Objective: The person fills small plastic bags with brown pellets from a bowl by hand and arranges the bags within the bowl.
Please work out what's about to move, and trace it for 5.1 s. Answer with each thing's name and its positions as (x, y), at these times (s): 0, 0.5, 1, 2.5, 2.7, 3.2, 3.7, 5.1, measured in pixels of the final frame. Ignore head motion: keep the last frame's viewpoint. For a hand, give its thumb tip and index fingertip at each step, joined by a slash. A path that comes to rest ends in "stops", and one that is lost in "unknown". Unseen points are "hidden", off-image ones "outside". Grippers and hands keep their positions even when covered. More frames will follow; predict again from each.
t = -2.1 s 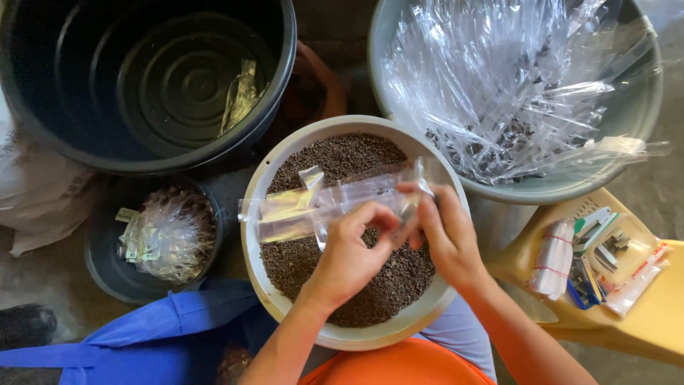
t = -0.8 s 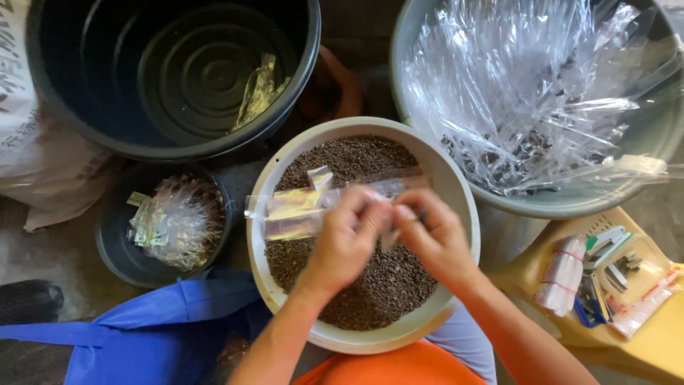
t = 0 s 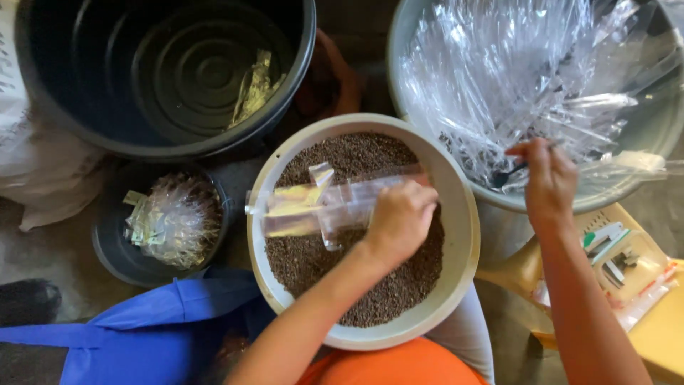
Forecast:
small dark blue spoon: (511, 171) (478, 191) (432, 219) (410, 219) (443, 215) (457, 234) (516, 184) (524, 164)
small clear plastic bag: (369, 195) (372, 259) (398, 262) (383, 213) (394, 229) (374, 156) hidden hidden
small clear plastic bag: hidden hidden hidden hidden hidden hidden (370, 195) (445, 200)
left hand: (429, 202)/(439, 198) (396, 282)/(356, 260) (424, 272)/(400, 244) (378, 201)/(385, 194) (384, 216)/(384, 209) (312, 92)/(322, 98) (423, 204)/(431, 201) (403, 235)/(409, 249)
right hand: (536, 144)/(511, 151) (401, 227)/(392, 224) (433, 209)/(429, 222) (379, 229)/(383, 222) (424, 217)/(422, 249) (429, 221)/(430, 232) (537, 160)/(503, 174) (500, 165)/(494, 163)

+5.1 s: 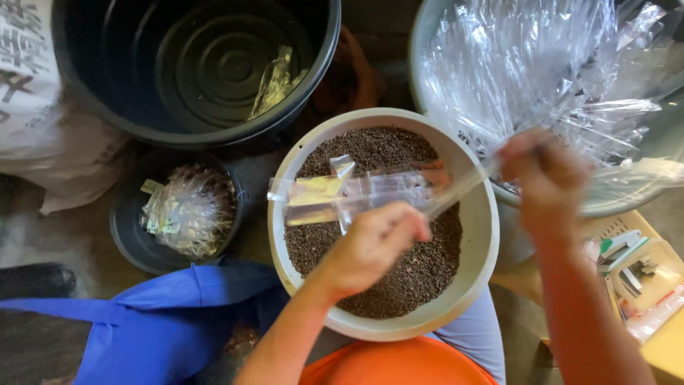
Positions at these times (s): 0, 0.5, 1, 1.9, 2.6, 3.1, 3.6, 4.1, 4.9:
small dark blue spoon: (538, 156) (497, 180) (462, 200) (468, 227) hidden hidden (455, 197) hidden hidden
small clear plastic bag: (460, 189) (426, 201) (418, 210) (406, 150) hidden hidden hidden hidden hidden
small clear plastic bag: hidden hidden hidden hidden (380, 196) (393, 209) (369, 248) (396, 201) (423, 207)
left hand: (418, 221)/(424, 237) (400, 215)/(428, 207) (414, 216)/(408, 202) (380, 100)/(385, 110) (434, 202)/(437, 202) (441, 225)/(424, 210) (419, 262)/(401, 254) (448, 196)/(426, 183) (413, 206)/(431, 209)
right hand: (514, 158)/(508, 155) (442, 180)/(426, 187) (440, 204)/(434, 208) (441, 210)/(434, 225) (531, 141)/(548, 123) (403, 221)/(398, 220) (460, 177)/(448, 194) (405, 245)/(393, 226) (430, 183)/(422, 190)

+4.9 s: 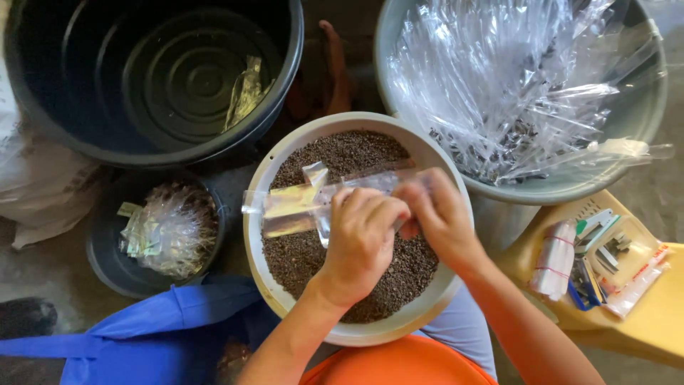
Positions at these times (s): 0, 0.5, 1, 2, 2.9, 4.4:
small dark blue spoon: hidden (444, 209) hidden hidden hidden (427, 230)
small clear plastic bag: (402, 210) (398, 218) (342, 162) hidden hidden hidden
small clear plastic bag: hidden hidden hidden (343, 230) (387, 204) (397, 216)
left hand: (391, 211)/(409, 213) (387, 210)/(384, 208) (287, 102)/(296, 111) (393, 251)/(361, 234) (429, 241)/(404, 164) (403, 214)/(402, 213)
right hand: (407, 185)/(400, 192) (418, 228)/(417, 238) (394, 235)/(394, 238) (397, 208)/(390, 196) (416, 247)/(389, 233) (395, 237)/(401, 249)

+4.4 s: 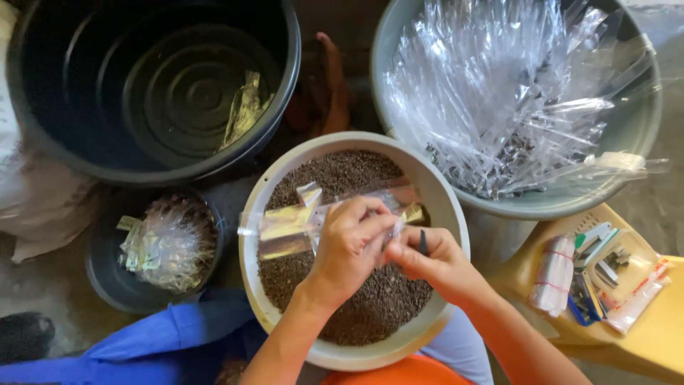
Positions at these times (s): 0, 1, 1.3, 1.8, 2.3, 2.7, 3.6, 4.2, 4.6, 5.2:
pale round bowl of brown pellets: (354, 250) (357, 238) (362, 243) (372, 255) (369, 259) (363, 265) (366, 276) (364, 264) (352, 270) (352, 270)
small dark blue spoon: (423, 243) hidden hidden hidden hidden hidden hidden (516, 213) (483, 227) (470, 228)
small clear plastic bag: hidden hidden hidden hidden hidden hidden hidden hidden (345, 235) (394, 213)
left hand: (399, 228)/(398, 226) (273, 195)/(253, 183) (268, 206)/(277, 210) (276, 211)/(280, 211) (267, 211)/(275, 210) (258, 230)/(263, 223) (253, 223)/(260, 224) (259, 200)/(236, 181) (407, 242)/(410, 242) (392, 224)/(393, 215)
right hand: (392, 249)/(398, 262) (473, 163)/(497, 145) (417, 159)/(429, 134) (430, 163)/(447, 118) (525, 138)/(534, 123) (438, 137)/(438, 130) (457, 134)/(449, 123) (508, 211)/(513, 205) (486, 230)/(478, 220) (472, 228)/(463, 223)

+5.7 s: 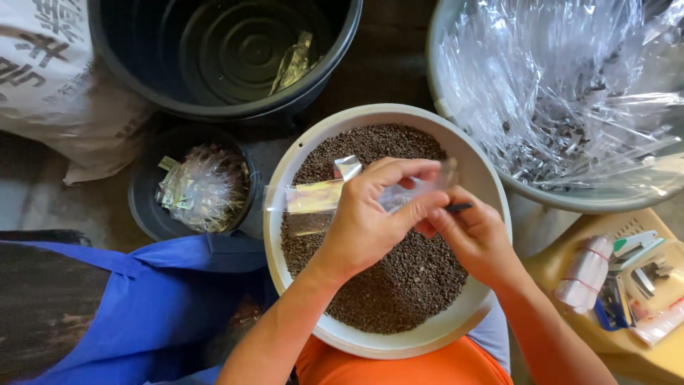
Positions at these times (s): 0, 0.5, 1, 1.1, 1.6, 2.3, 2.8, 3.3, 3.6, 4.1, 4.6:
small dark blue spoon: (456, 209) (452, 193) (480, 204) (469, 215) hidden hidden (460, 208) (458, 209) (457, 209) (456, 210) (445, 204)
small clear plastic bag: (415, 187) (456, 250) (410, 258) (412, 249) (448, 218) (435, 184) (421, 225) (410, 115) hidden hidden hidden
small clear plastic bag: hidden hidden hidden hidden hidden hidden hidden hidden (388, 189) (424, 183) (407, 202)
left hand: (441, 206)/(442, 171) (463, 284)/(421, 253) (442, 273)/(427, 254) (455, 266)/(440, 217) (493, 258)/(466, 162) (420, 197)/(445, 189) (422, 194)/(425, 188) (371, 70)/(369, 66) (431, 207)/(434, 197) (425, 190)/(429, 180) (449, 202)/(459, 188)
right hand: (434, 216)/(429, 211) (441, 219)/(429, 201) (491, 181)/(473, 199) (470, 207)/(459, 219) (468, 253)/(433, 223) (446, 177)/(440, 176) (435, 215)/(442, 242) (475, 185)/(477, 188) (547, 133)/(569, 116) (461, 200)/(451, 163) (431, 214)/(422, 208)

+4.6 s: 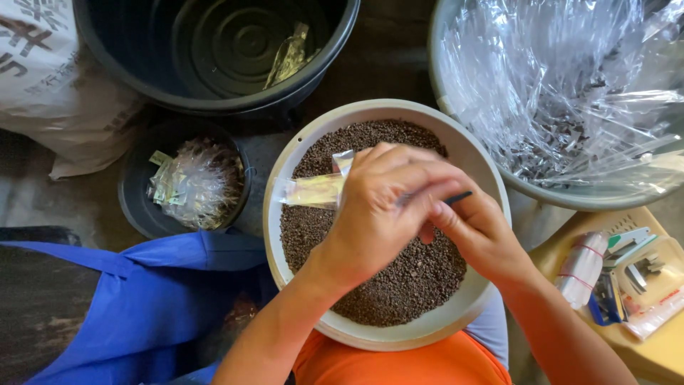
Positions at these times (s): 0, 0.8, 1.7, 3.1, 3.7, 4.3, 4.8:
small dark blue spoon: (449, 200) (485, 208) (444, 274) hidden hidden hidden (447, 182)
small clear plastic bag: (411, 198) (414, 245) (401, 221) (425, 206) hidden hidden hidden
small clear plastic bag: hidden hidden hidden hidden (403, 194) (413, 176) (453, 253)
left hand: (456, 197)/(466, 183) (455, 257)/(440, 207) (396, 171)/(397, 155) (429, 186)/(436, 192) (431, 193)/(442, 194) (427, 187)/(427, 180) (446, 285)/(408, 256)
right hand: (435, 210)/(426, 204) (495, 197)/(473, 212) (432, 269)/(409, 259) (439, 198)/(434, 192) (554, 132)/(578, 119) (523, 151)/(516, 139) (443, 195)/(430, 184)

